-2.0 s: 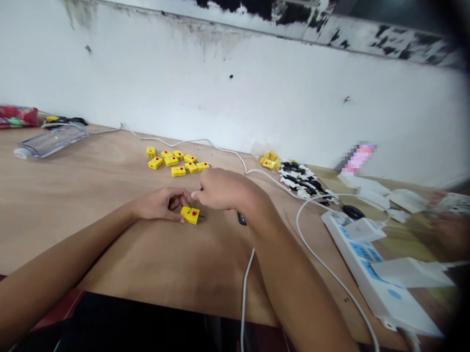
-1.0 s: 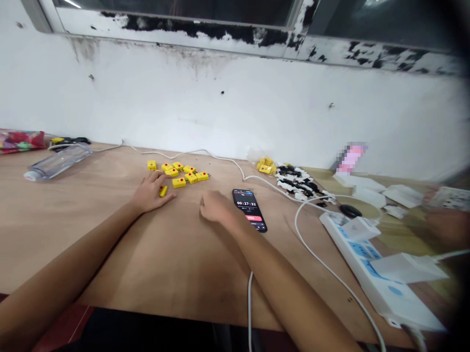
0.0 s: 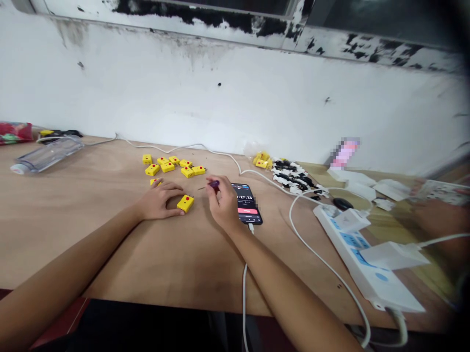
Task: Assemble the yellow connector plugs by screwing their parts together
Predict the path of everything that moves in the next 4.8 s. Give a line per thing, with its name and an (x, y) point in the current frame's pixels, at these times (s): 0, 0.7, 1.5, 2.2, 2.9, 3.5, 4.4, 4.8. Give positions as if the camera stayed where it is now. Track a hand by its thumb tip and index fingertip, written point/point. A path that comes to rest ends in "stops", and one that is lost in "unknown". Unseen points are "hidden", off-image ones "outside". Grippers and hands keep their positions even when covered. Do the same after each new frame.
yellow connector plug body with red button: (186, 204) (193, 218) stops
yellow connector cover: (186, 202) (193, 216) stops
small purple-handled screwdriver: (212, 185) (210, 192) (207, 201) (190, 208) (198, 182) (194, 191) (194, 193) (187, 192)
left hand: (185, 214)/(187, 196) (198, 233)/(196, 211) (198, 233)/(196, 212) (196, 230)/(196, 210) stops
right hand: (208, 185)/(205, 179) (205, 195)/(203, 188) (201, 205)/(204, 206) (177, 169)/(193, 190) (192, 187)/(201, 195) (187, 202)/(201, 212) (192, 208)/(194, 210) (174, 196)/(190, 206)

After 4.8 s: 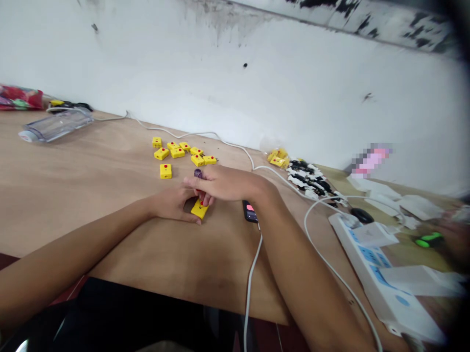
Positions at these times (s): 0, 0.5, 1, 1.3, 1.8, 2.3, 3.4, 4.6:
small purple-handled screwdriver: (199, 180) (207, 176) (208, 185) (207, 187) (211, 181) (212, 185) (204, 187) (200, 176)
right hand: (184, 183)/(200, 196) (202, 182)/(202, 182) (198, 195)/(197, 204) (208, 180)/(211, 190) (212, 186)/(212, 192) (215, 185)/(212, 188) (207, 174)/(201, 177) (197, 181)/(197, 185)

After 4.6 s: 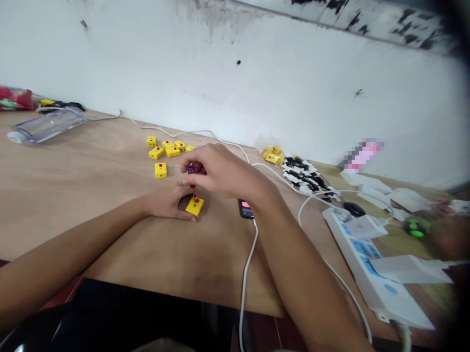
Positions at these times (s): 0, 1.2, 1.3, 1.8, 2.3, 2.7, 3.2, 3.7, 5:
yellow connector cover: (195, 204) (195, 207) (195, 207) (194, 205) (193, 204) (195, 201) (192, 184) (179, 195) (179, 195)
small purple-handled screwdriver: (193, 174) (195, 178) (197, 177) (206, 166) hidden hidden hidden (194, 181) (210, 158)
left hand: (195, 221)/(198, 199) (194, 205)/(196, 207) (194, 205)/(196, 207) (191, 200)/(187, 202) (187, 220)/(191, 221) (188, 221)/(189, 222) (186, 200)/(183, 202) (183, 185)/(183, 187) (167, 177)/(172, 177)
right hand: (190, 179)/(189, 183) (197, 183)/(193, 189) (197, 183)/(195, 189) (211, 171)/(203, 175) (191, 221)/(192, 202) (199, 215)/(198, 203) (194, 195)/(196, 189) (184, 204)/(195, 193) (208, 166)/(202, 159)

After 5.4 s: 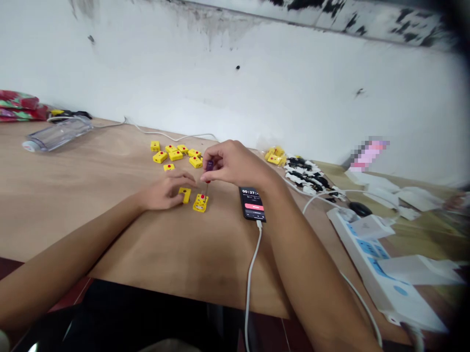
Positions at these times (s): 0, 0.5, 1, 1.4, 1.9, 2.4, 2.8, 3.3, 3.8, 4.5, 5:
small purple-handled screwdriver: (209, 169) (213, 177) (217, 176) (220, 176) (223, 175) (217, 175) (215, 193) (217, 185) (214, 193) (214, 185) (220, 185)
left hand: (182, 195)/(197, 189) (195, 205)/(207, 202) (197, 206)/(207, 202) (196, 206)/(207, 202) (196, 206)/(207, 203) (198, 208)/(207, 202) (203, 211)/(207, 203) stops
right hand: (204, 179)/(207, 175) (207, 187)/(216, 181) (208, 186)/(221, 178) (214, 186)/(224, 178) (217, 186)/(223, 180) (208, 187)/(217, 187) (211, 189)/(221, 194) (221, 194)/(221, 197) (214, 188)/(219, 196) (222, 195)/(211, 197) (221, 187)/(213, 183)

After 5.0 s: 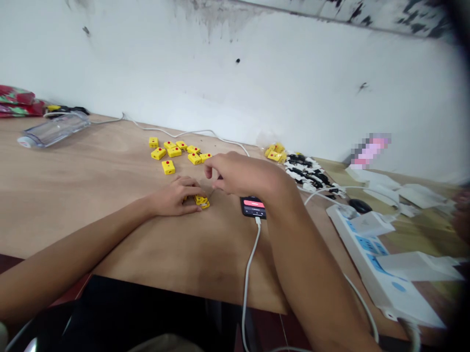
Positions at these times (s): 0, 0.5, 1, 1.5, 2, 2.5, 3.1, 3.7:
small purple-handled screwdriver: (218, 181) (214, 183) (219, 178) (218, 182) (212, 180) (215, 175) (211, 175) (211, 175)
right hand: (220, 183)/(211, 179) (210, 192)/(209, 190) (224, 183)/(215, 186) (215, 174)/(218, 181) (202, 189)/(210, 193) (216, 183)/(214, 186) (212, 183)/(211, 186) (212, 181)/(211, 186)

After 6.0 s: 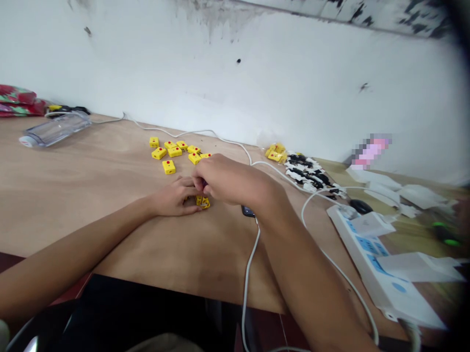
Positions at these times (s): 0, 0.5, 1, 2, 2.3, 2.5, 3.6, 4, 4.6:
left hand: (201, 208)/(207, 198) (200, 209)/(207, 200) (200, 208)/(206, 200) (198, 206)/(202, 206) stops

